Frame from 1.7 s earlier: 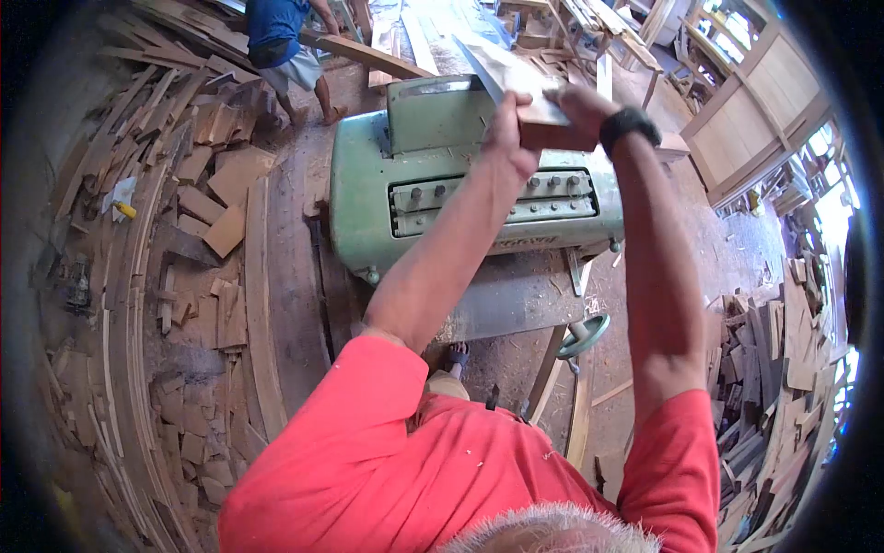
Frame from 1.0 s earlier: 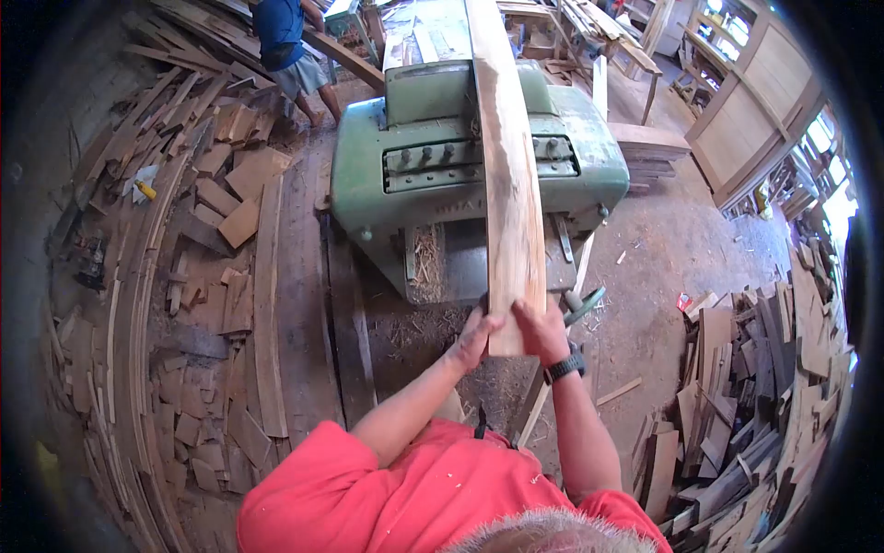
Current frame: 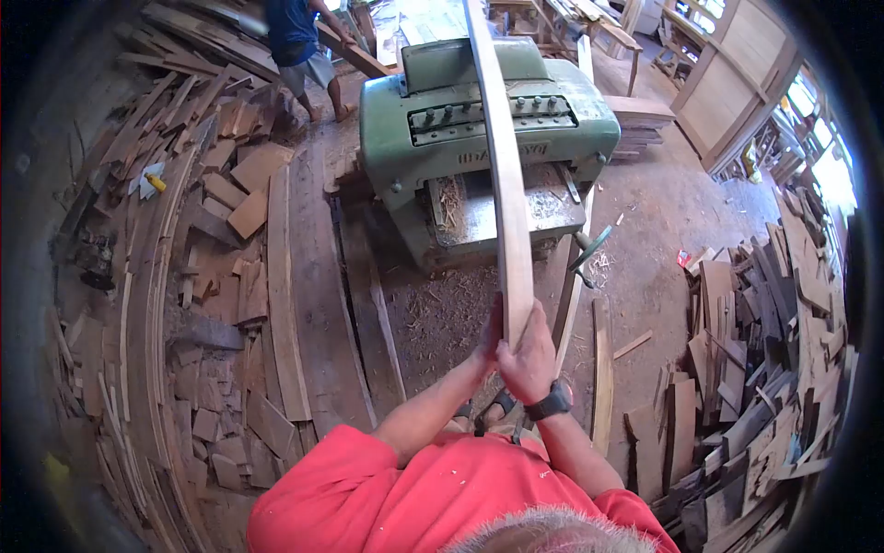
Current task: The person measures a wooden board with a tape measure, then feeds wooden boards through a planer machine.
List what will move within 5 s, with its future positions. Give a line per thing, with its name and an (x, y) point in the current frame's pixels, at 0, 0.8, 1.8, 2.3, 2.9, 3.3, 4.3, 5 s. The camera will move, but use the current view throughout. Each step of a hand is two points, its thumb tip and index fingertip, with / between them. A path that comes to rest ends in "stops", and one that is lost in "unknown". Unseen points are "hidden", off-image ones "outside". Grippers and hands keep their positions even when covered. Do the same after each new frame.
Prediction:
long pale wooden plank: (503, 145) (512, 185) (593, 276) (655, 353) (657, 348) (709, 377) (708, 387) (690, 358)
left hand: (492, 299)/(523, 299) (502, 351)/(529, 348) (574, 440)/(578, 377) (591, 400)/(659, 350) (611, 390)/(677, 332) (652, 391)/(738, 345) (660, 404)/(733, 349) (638, 380)/(699, 330)
right hand: (510, 341)/(538, 298) (502, 393)/(531, 342) (533, 457)/(589, 389) (608, 463)/(703, 395) (623, 444)/(682, 378) (676, 454)/(696, 403) (658, 466)/(711, 398) (651, 447)/(688, 393)

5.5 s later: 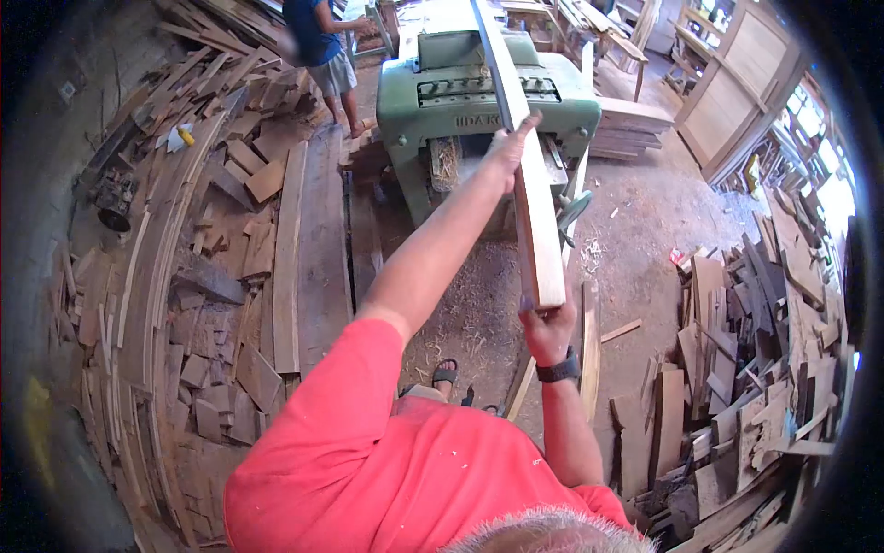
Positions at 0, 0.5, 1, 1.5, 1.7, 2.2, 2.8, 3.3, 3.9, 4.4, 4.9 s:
long pale wooden plank: (525, 145) (529, 169) (532, 199) (536, 257) (536, 287) (513, 215) (505, 206) (506, 209) (507, 212) (499, 209) (505, 233)
left hand: (539, 116)/(523, 134) (548, 171)/(520, 164) (540, 235)/(541, 241) (535, 275)/(536, 283) (535, 297)/(536, 303) (514, 256)/(515, 266) (485, 215)/(519, 228) (496, 283)/(532, 298) (496, 285)/(529, 297) (477, 222)/(522, 236) (481, 242)/(520, 252)
right hand: (531, 308)/(554, 264) (539, 402)/(565, 372) (565, 451)/(569, 428) (588, 414)/(611, 391) (564, 334)/(583, 320) (543, 348)/(549, 364) (556, 463)/(543, 476) (554, 424)/(538, 438) (541, 435)/(526, 451) (537, 448)/(529, 462) (541, 449)/(527, 465)

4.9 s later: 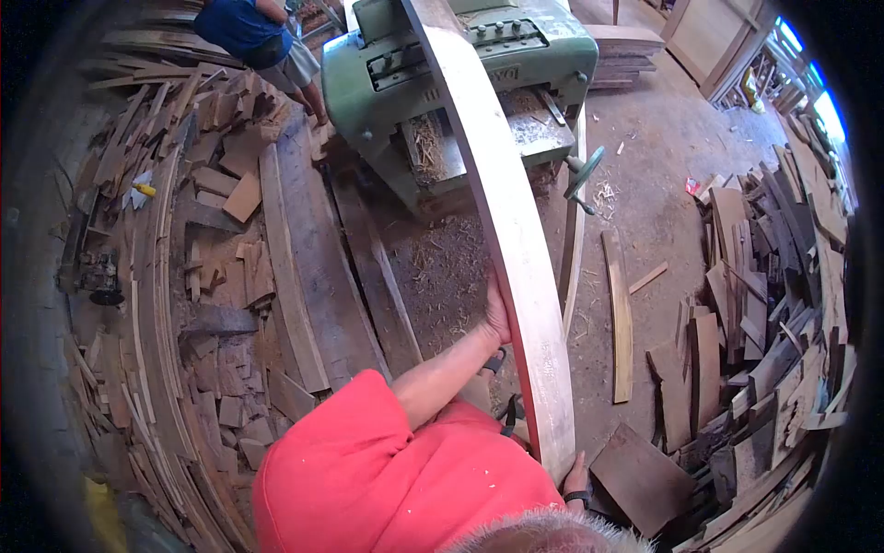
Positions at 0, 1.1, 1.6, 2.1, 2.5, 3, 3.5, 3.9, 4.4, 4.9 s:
long pale wooden plank: (514, 228) (564, 336) (575, 336) (569, 377) (561, 414) (562, 410) (565, 392) (574, 404) (548, 405) (553, 460)
left hand: (489, 262)/(538, 262) (560, 367)/(577, 356) (572, 358)/(583, 351) (579, 364)/(557, 355) (565, 362)/(556, 357) (559, 360)/(566, 349) (560, 404)/(567, 398) (554, 421)/(582, 411) (559, 436)/(572, 447) (571, 408)/(576, 409)
right hand: (584, 452)/(571, 462) (579, 504)/(578, 500) (586, 506)/(587, 502) (586, 507)/(578, 501) (579, 509)/(566, 512) (581, 510)/(565, 516) (586, 511)/(573, 512) (588, 529)/(582, 530) (569, 532)/(556, 533) (572, 530)/(562, 531)

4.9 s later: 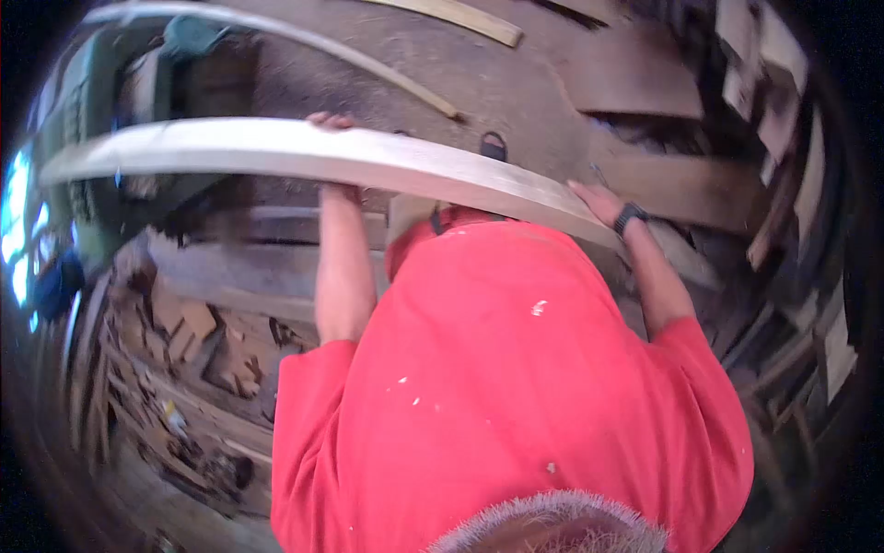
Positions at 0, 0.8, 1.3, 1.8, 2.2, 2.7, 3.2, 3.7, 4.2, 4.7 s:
long pale wooden plank: (401, 163) (332, 162) (336, 148) (366, 135) (389, 144) (365, 137) (332, 124) (316, 119) (288, 119) (283, 118)
left hand: (314, 126)/(320, 119) (357, 142)/(362, 140) (389, 148)/(404, 144) (392, 184)/(429, 145) (433, 191)/(463, 170) (391, 154)/(409, 159) (347, 138)/(373, 157) (307, 133)/(337, 153) (297, 130)/(325, 123) (274, 131)/(309, 126)
right hand: (573, 185)/(575, 194) (584, 198)/(591, 210) (623, 205)/(627, 211) (635, 216)/(635, 216) (649, 218)/(646, 227) (627, 200)/(632, 209) (608, 183)/(623, 193) (583, 170)/(598, 174) (554, 156)/(573, 165) (532, 143)/(549, 153)

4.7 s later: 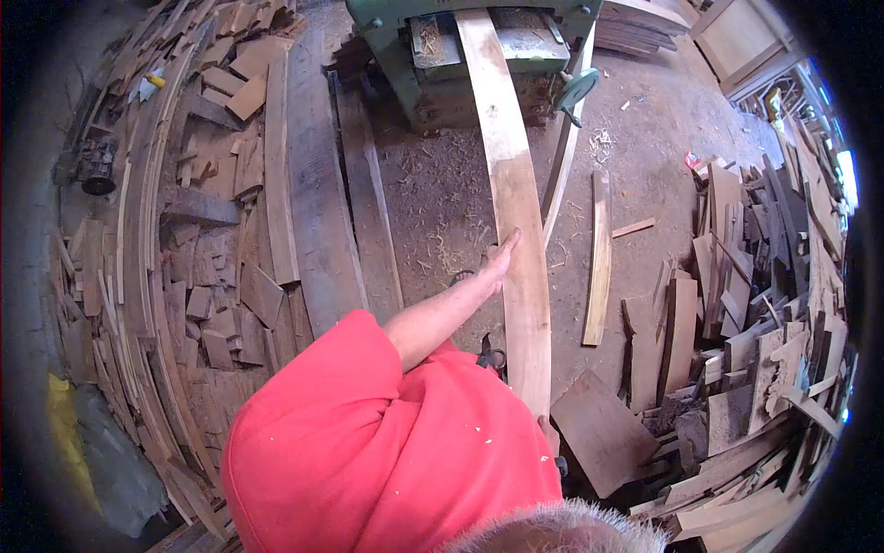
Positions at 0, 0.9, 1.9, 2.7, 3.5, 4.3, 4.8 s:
left hand: (520, 232)/(514, 247) (518, 244)/(508, 256) (521, 261)/(513, 275) (518, 267)/(512, 282) (523, 270)/(512, 286) (521, 274)/(514, 286) (527, 282)/(514, 291)
right hand: (543, 418)/(536, 428) (544, 386)/(539, 397) (545, 428)/(539, 441) (544, 413)/(543, 428) (542, 434)/(540, 448) (543, 425)/(541, 434) (543, 435)/(542, 448)

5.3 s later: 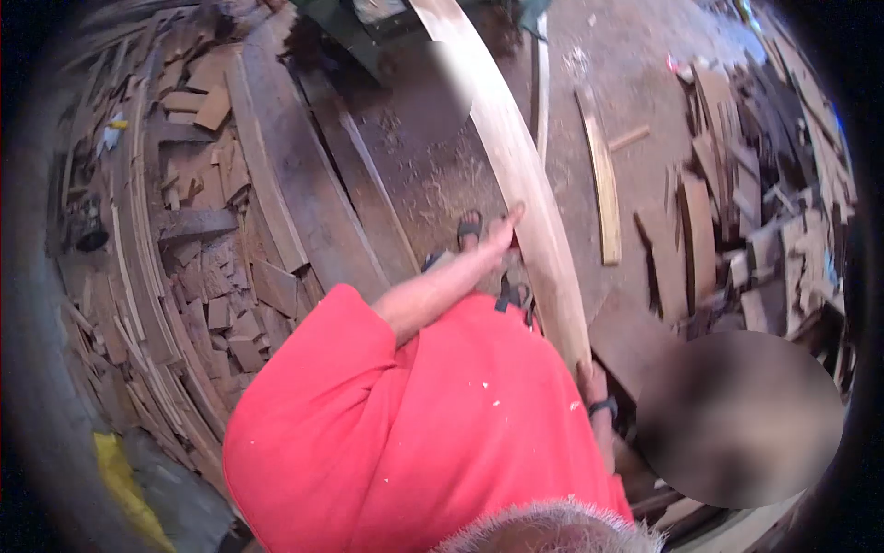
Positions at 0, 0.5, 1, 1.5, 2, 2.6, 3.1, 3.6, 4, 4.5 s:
long pale wooden plank: (529, 200) (539, 239) (513, 163) (512, 155) (509, 135) (506, 105) (494, 94) (479, 67) (477, 55) (430, 14)
left hand: (522, 207)/(515, 219) (518, 216)/(520, 228) (523, 215)/(521, 227) (519, 215)/(522, 228) (496, 199)/(501, 214) (371, 225)/(371, 237) (392, 204)/(392, 216) (380, 182)/(381, 195) (371, 184)/(372, 197) (317, 181)/(323, 189)
right hand: (575, 367)/(581, 370) (581, 365)/(581, 374) (579, 366)/(579, 373) (578, 350)/(576, 358) (576, 330)/(574, 336) (573, 310)/(573, 321) (568, 285)/(566, 297) (564, 268)/(576, 280) (565, 251)/(582, 253) (467, 43)/(478, 44)

